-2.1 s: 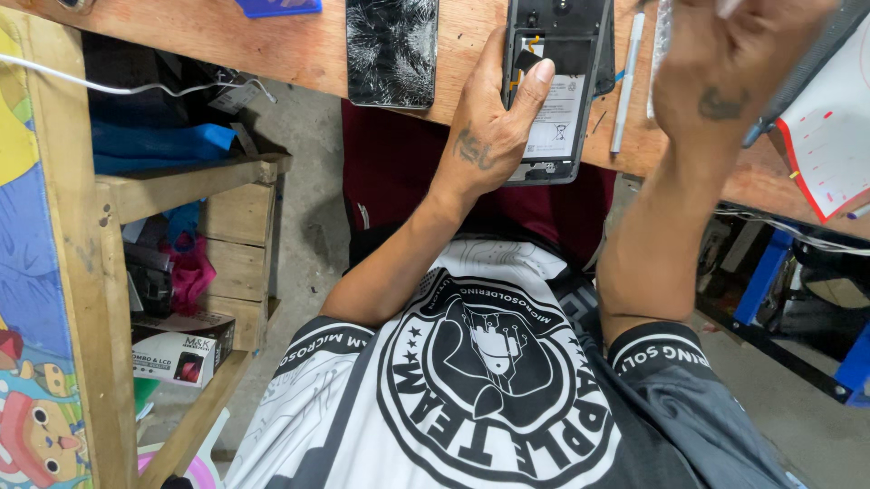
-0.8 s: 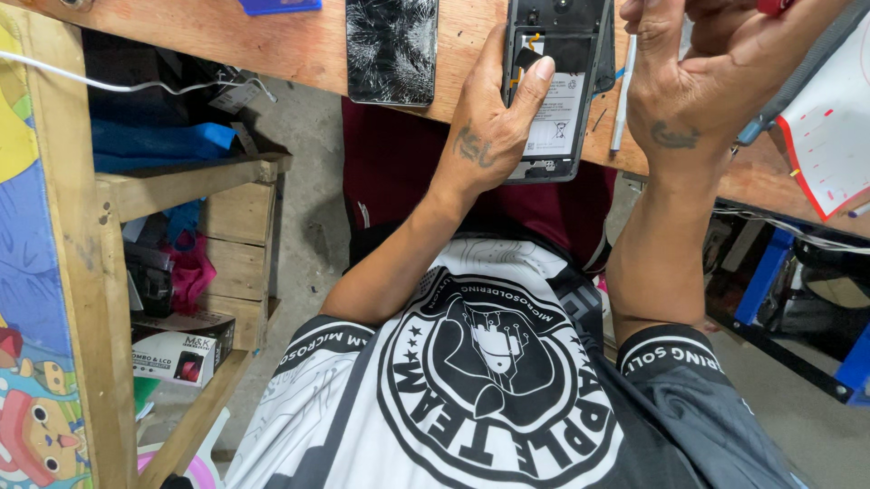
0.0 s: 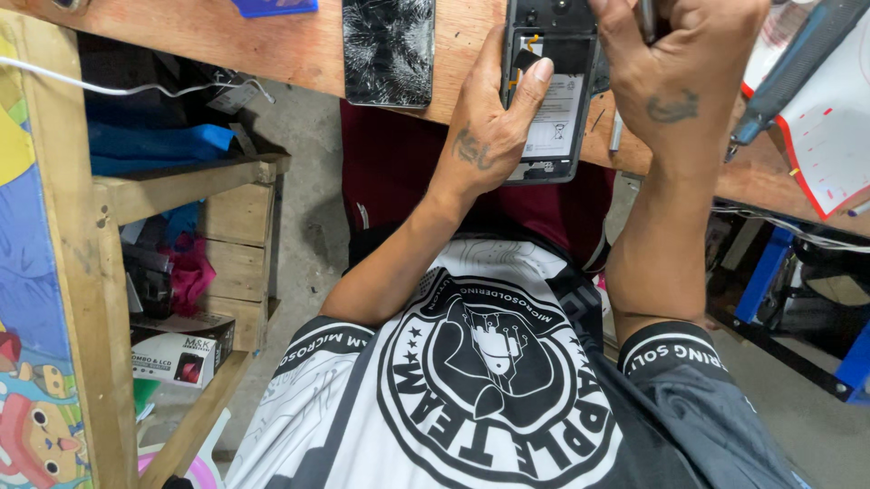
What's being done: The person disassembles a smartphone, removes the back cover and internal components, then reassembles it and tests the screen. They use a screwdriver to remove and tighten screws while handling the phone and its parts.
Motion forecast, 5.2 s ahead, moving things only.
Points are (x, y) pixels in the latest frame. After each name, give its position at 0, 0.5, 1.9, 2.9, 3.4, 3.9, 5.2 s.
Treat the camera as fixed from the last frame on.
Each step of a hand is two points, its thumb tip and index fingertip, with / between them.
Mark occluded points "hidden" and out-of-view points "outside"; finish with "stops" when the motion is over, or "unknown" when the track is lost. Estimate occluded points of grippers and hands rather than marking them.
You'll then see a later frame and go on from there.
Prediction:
opened black smartphone: (552, 82) (551, 82) (539, 73) stops
red-capped precision screwdriver: (648, 16) (620, 14) (608, 4) outside outside (721, 18) (669, 18)
right hand: outside/(653, 31) outside/(614, 28) outside/(583, 1) outside outside outside/(762, 2) outside

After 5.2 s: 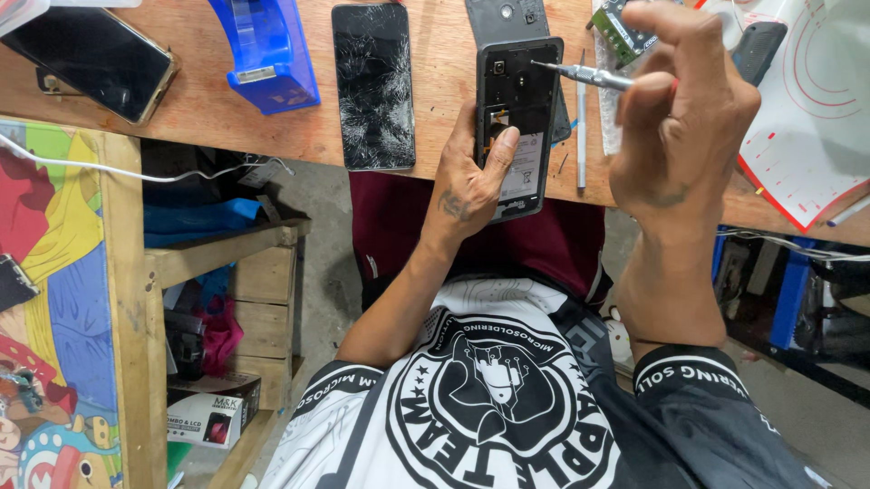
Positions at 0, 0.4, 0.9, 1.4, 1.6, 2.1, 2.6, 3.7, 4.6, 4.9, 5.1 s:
opened black smartphone: (518, 128) (520, 129) (520, 131) (480, 122) (471, 124) (473, 122) (475, 119) (479, 119) (475, 119) (466, 121) (466, 120)
red-capped precision screwdriver: (605, 79) (609, 76) (609, 77) (590, 48) (546, 87) (546, 88) (645, 65) (591, 78) (630, 66) (567, 81) (550, 93)
left hand: (517, 132)/(514, 105) (518, 131)/(515, 104) (517, 131)/(514, 102) (470, 127)/(467, 101) (459, 131)/(451, 102) (461, 127)/(460, 101) (464, 122)/(468, 108) (468, 121)/(468, 101) (464, 123)/(464, 103) (453, 127)/(451, 104) (452, 129)/(448, 103)
right hand: (614, 63)/(644, 34) (609, 74)/(614, 24) (594, 60)/(600, 57) (585, 59)/(586, 61) (550, 92)/(542, 84) (556, 95)/(550, 92) (611, 58)/(634, 60) (581, 67)/(611, 60) (622, 50)/(636, 36) (546, 75)/(546, 67) (525, 89)/(527, 80)

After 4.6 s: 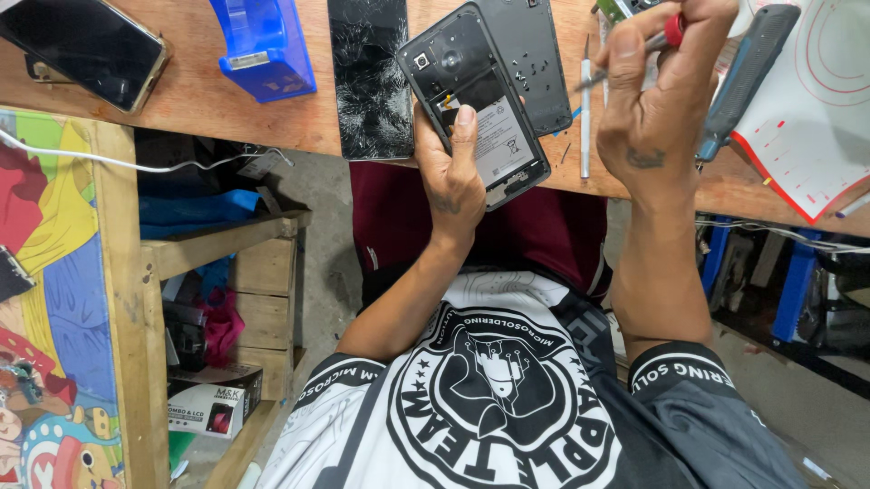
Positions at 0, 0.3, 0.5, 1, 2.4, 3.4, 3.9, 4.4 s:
opened black smartphone: (476, 107) (466, 109) (467, 109) (470, 109) (506, 113) stops
red-capped precision screwdriver: (636, 52) (570, 68) (552, 81) (574, 56) (595, 15) (584, 32) (591, 26) (748, 16)
left hand: (465, 112)/(464, 91) (453, 116)/(451, 92) (452, 118)/(448, 91) (458, 114)/(455, 85) (503, 106)/(507, 92) stops
right hand: (628, 35)/(643, 20) (549, 62)/(549, 54) (527, 77)/(529, 67) (545, 58)/(552, 65) (538, 5)/(556, 40) (534, 26)/(538, 23) (544, 28)/(542, 22) (707, 35)/outside

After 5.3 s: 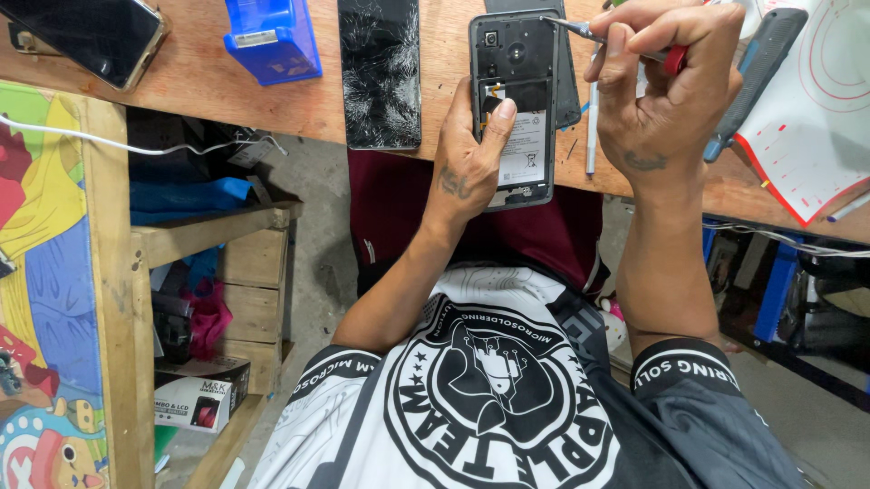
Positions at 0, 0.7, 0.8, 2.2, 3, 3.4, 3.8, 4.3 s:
opened black smartphone: (514, 109) (522, 112) (524, 111) (476, 105) (513, 110) (517, 110) stops
red-capped precision screwdriver: (625, 43) (616, 10) (619, 15) (557, 65) (567, 23) (553, 37) (615, 16) (630, 16)
left hand: (512, 100)/(516, 88) (521, 107)/(521, 85) (522, 108)/(521, 84) (463, 112)/(459, 82) (513, 103)/(512, 81) (516, 104)/(516, 88) stops
right hand: (617, 27)/(647, 45) (652, 12)/(676, 38) (642, 23)/(672, 38) (550, 65)/(540, 58) (565, 10)/(539, 13) (545, 14)/(524, 17) outside/(610, 29) (624, 21)/outside

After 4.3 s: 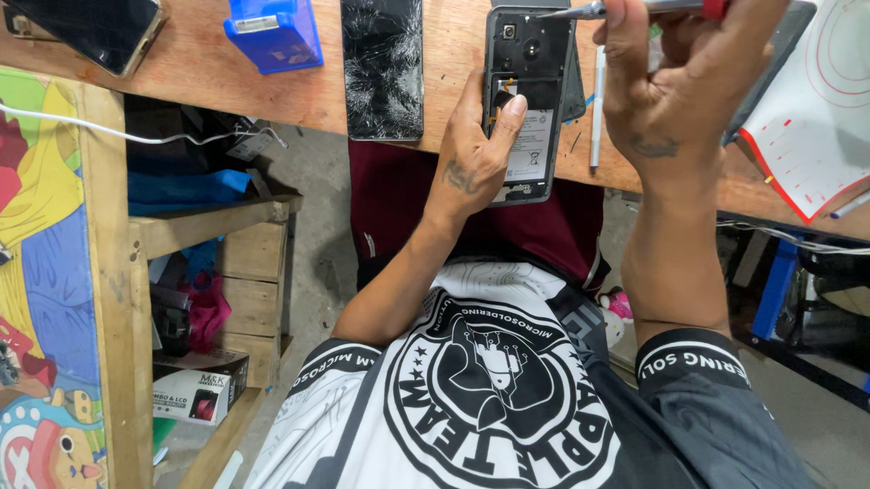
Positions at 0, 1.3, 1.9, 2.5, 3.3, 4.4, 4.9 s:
opened black smartphone: (526, 105) (526, 104) (528, 104) (531, 107) (528, 107) (478, 96) (512, 100)
red-capped precision screwdriver: (636, 7) (626, 8) (615, 6) (607, 11) (605, 20) (554, 52) (568, 31)
left hand: (521, 98)/(522, 79) (524, 97)/(525, 76) (524, 98)/(523, 75) (530, 101)/(527, 78) (526, 104)/(524, 81) (466, 100)/(467, 78) (512, 93)/(510, 82)
right hand: (631, 12)/outside (616, 19)/outside (607, 11)/outside (618, 19)/(638, 23) (607, 21)/(639, 38) (540, 47)/(536, 45) (560, 29)/(533, 28)

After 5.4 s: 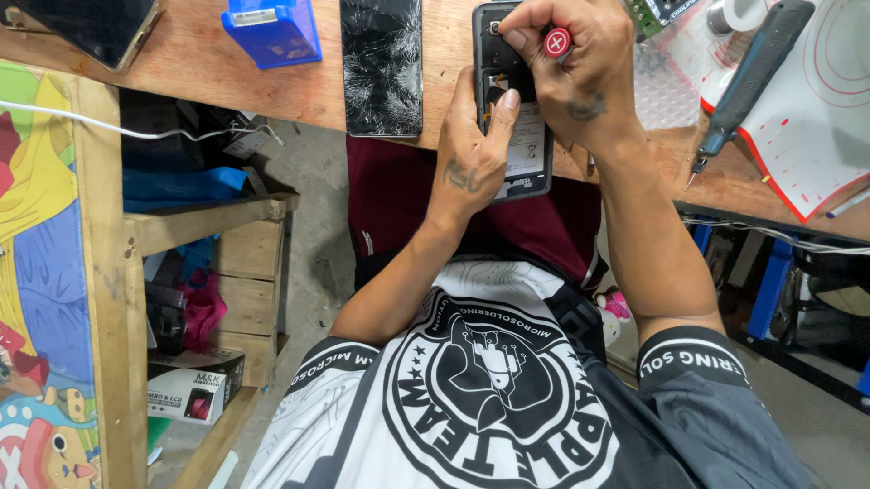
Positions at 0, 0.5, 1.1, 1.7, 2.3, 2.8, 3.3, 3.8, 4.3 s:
opened black smartphone: (514, 99) (515, 99) (519, 100) (520, 100) (529, 105) (526, 105) (492, 98) (466, 97) (505, 102)
red-capped precision screwdriver: (556, 42) (565, 42) (608, 23) (588, 31) (593, 37) (598, 26) (620, 20) (548, 52) (606, 18)
left hand: (513, 91)/(506, 80) (516, 91)/(513, 80) (517, 88)/(520, 80) (517, 89)/(520, 77) (526, 98)/(520, 75) (527, 97)/(523, 78) (485, 94)/(489, 77) (453, 102)/(454, 77) (502, 98)/(500, 78)
right hand: (520, 28)/(514, 33) (545, 24)/(533, 25) (618, 22)/(643, 9) (592, 20)/(610, 21) (572, 16)/(624, 36) (595, 28)/(619, 26) (612, 31)/(639, 39) (539, 56)/(539, 52) (563, 10)/(559, 20)

